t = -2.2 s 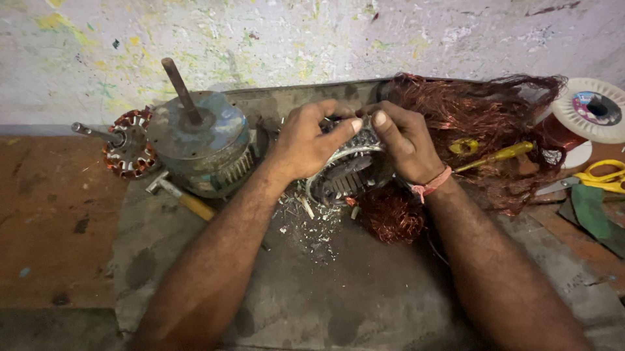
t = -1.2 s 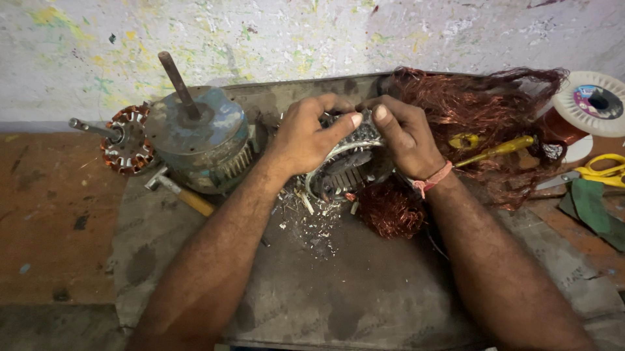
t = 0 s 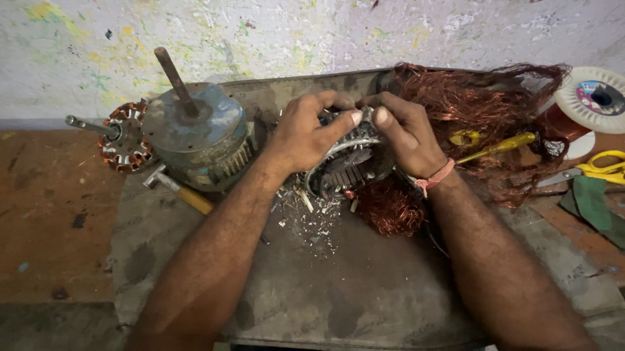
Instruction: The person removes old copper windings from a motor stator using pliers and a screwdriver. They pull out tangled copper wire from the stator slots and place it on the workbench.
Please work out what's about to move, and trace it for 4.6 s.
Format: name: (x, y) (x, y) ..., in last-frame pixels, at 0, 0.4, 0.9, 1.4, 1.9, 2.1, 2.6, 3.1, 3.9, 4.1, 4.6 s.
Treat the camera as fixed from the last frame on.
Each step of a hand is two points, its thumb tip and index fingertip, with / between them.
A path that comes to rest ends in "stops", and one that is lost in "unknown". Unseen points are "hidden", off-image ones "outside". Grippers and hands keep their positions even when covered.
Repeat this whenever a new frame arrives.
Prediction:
silver finned motor stator: (346, 155) (349, 154) (352, 153) (348, 152) (347, 148) (346, 149) (349, 154) (349, 152) (369, 158) (377, 158) (374, 154)
small tangled copper wire bundle: (392, 209) (392, 209) (372, 210) (367, 210) (384, 216) (377, 223) (361, 273) stops
blue-handled long-nose pliers: hidden hidden (469, 243) (469, 243) (469, 243) (469, 243) (469, 243) (431, 207) (481, 201) (475, 188) (481, 193)
left hand: (357, 120)/(351, 110) (349, 143)/(359, 121) (359, 125)/(353, 106) (350, 120)/(346, 110) (340, 112)/(340, 103) (341, 111)/(341, 105) (351, 127)/(350, 104) (349, 125)/(352, 104) (370, 165)/(375, 129) (353, 162)/(390, 127) (357, 161)/(390, 133)
right hand: (377, 112)/(362, 108) (366, 147)/(363, 108) (358, 224)/(377, 189) (368, 214)/(386, 190) (389, 175)/(401, 168) (386, 180)/(395, 175) (357, 246)/(380, 202) (432, 240)/(454, 220) (493, 224)/(528, 194) (489, 199)/(482, 183) (484, 217)/(470, 201)

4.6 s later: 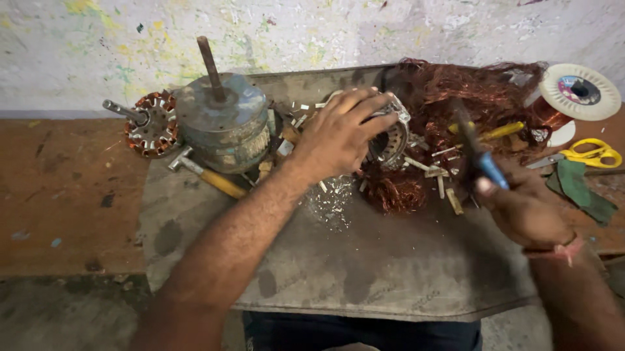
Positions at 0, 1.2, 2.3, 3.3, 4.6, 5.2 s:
blue-handled long-nose pliers: (477, 158) (408, 176) (407, 173) (409, 176) (402, 163) (390, 177)
left hand: (365, 140)/(396, 114) (359, 139)/(397, 119) (360, 140)/(399, 122) (362, 138)/(399, 119) (361, 138)/(397, 121) (370, 153)/(380, 102)
right hand: (478, 183)/(465, 171) (447, 196)/(443, 181) (450, 197)/(462, 198) (442, 199)/(421, 196) (416, 173)/(413, 186) (406, 204)/(411, 176)

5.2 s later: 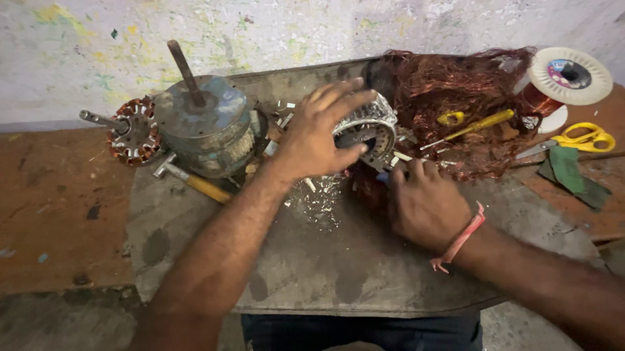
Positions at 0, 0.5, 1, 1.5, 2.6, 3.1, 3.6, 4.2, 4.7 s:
silver finned motor stator: (363, 131) (364, 129) (361, 127) (361, 126) (365, 125) (365, 127) (362, 132) (352, 136) (348, 139)
blue-handled long-nose pliers: (379, 175) (371, 173) (382, 162) (386, 155) (375, 157) (369, 168) (371, 169) (359, 168) (358, 174)
left hand: (360, 150)/(367, 97) (374, 128)/(359, 89) (371, 128)/(357, 89) (372, 130)/(356, 90) (376, 128)/(362, 91) (372, 132)/(361, 95) (370, 135)/(362, 93) (343, 121)/(340, 99) (337, 128)/(337, 104)
right hand: (398, 200)/(402, 171) (390, 202)/(391, 174) (408, 178)/(422, 177) (404, 171)/(399, 176) (382, 174)/(381, 161) (370, 191)/(381, 168) (387, 199)/(391, 184) (368, 193)/(379, 181) (373, 203)/(378, 193)

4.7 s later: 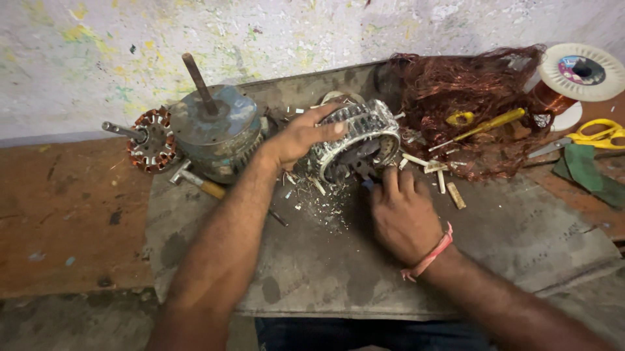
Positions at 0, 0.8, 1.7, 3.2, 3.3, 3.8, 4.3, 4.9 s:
small tangled copper wire bundle: (376, 191) (376, 191) (376, 191) (365, 184) (367, 184) (381, 182) stops
blue-handled long-nose pliers: (365, 175) (376, 172) (464, 171) (478, 153) stops
left hand: (344, 130)/(344, 106) (331, 131)/(322, 116) (335, 127)/(319, 115) (335, 119)/(343, 123) (338, 121)/(339, 121) (333, 131)/(317, 120) (338, 129)/(319, 118) (341, 128)/(321, 117)
right hand: (381, 203)/(386, 193) (394, 197)/(400, 179) (500, 180)/(497, 188) (368, 207)/(360, 185) (368, 208)/(361, 186) (384, 190)/(387, 174) (371, 201)/(369, 180) (372, 201)/(371, 181)

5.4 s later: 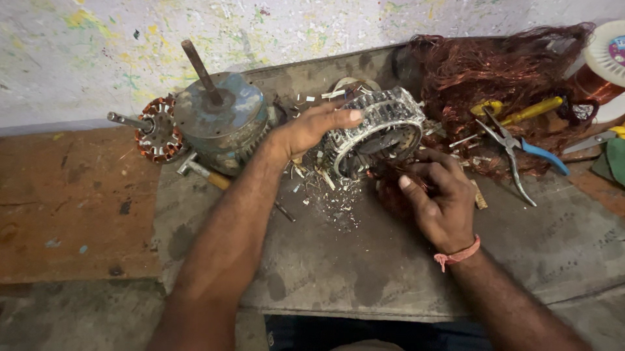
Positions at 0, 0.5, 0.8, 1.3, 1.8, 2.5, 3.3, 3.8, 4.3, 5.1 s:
small tangled copper wire bundle: (399, 190) (401, 191) (402, 186) (403, 190) (394, 176) (380, 170) stops
left hand: (352, 118)/(346, 105) (352, 117)/(354, 108) (348, 119)/(359, 111) (350, 117)/(357, 111) (344, 119)/(358, 108) (355, 119)/(354, 98) (349, 121)/(353, 116) (348, 120)/(336, 106) (348, 118)/(358, 113) (352, 119)/(339, 107)
right hand: (405, 179)/(415, 170) (408, 179)/(414, 168) (393, 188)/(403, 174) (416, 167)/(420, 166) (377, 206)/(376, 189) (387, 174)/(394, 159) (381, 185)/(380, 179) (382, 174)/(385, 168) (380, 168)/(381, 165) (379, 174)/(379, 166)

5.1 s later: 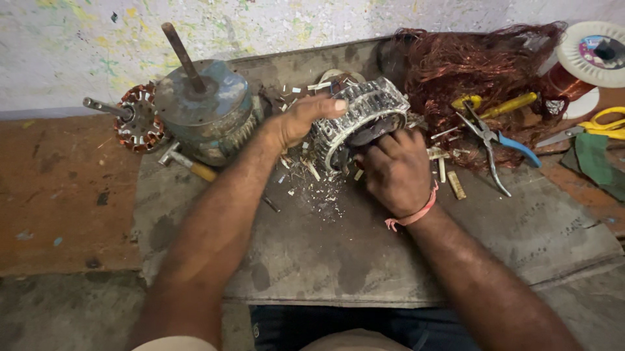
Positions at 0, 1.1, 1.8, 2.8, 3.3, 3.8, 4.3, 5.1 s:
small tangled copper wire bundle: (363, 154) (364, 165) (383, 173) (383, 173) (383, 173) (383, 173) hidden hidden
blue-handled long-nose pliers: (490, 137) (490, 137) (491, 135) (374, 192) (379, 209) (371, 183) (362, 170) (369, 173)
left hand: (339, 109)/(326, 98) (339, 109)/(325, 97) (336, 107)/(337, 97) (338, 109)/(348, 109) (340, 109)/(349, 108) (344, 110)/(338, 99) (339, 109)/(350, 100) (342, 118)/(358, 106)
right hand: (365, 162)/(366, 154) (364, 167)/(373, 161) (483, 166)/(506, 149) (405, 219)/(374, 215) (419, 220)/(386, 242) (398, 157)/(375, 177) (387, 150)/(365, 163) (372, 165)/(364, 167)

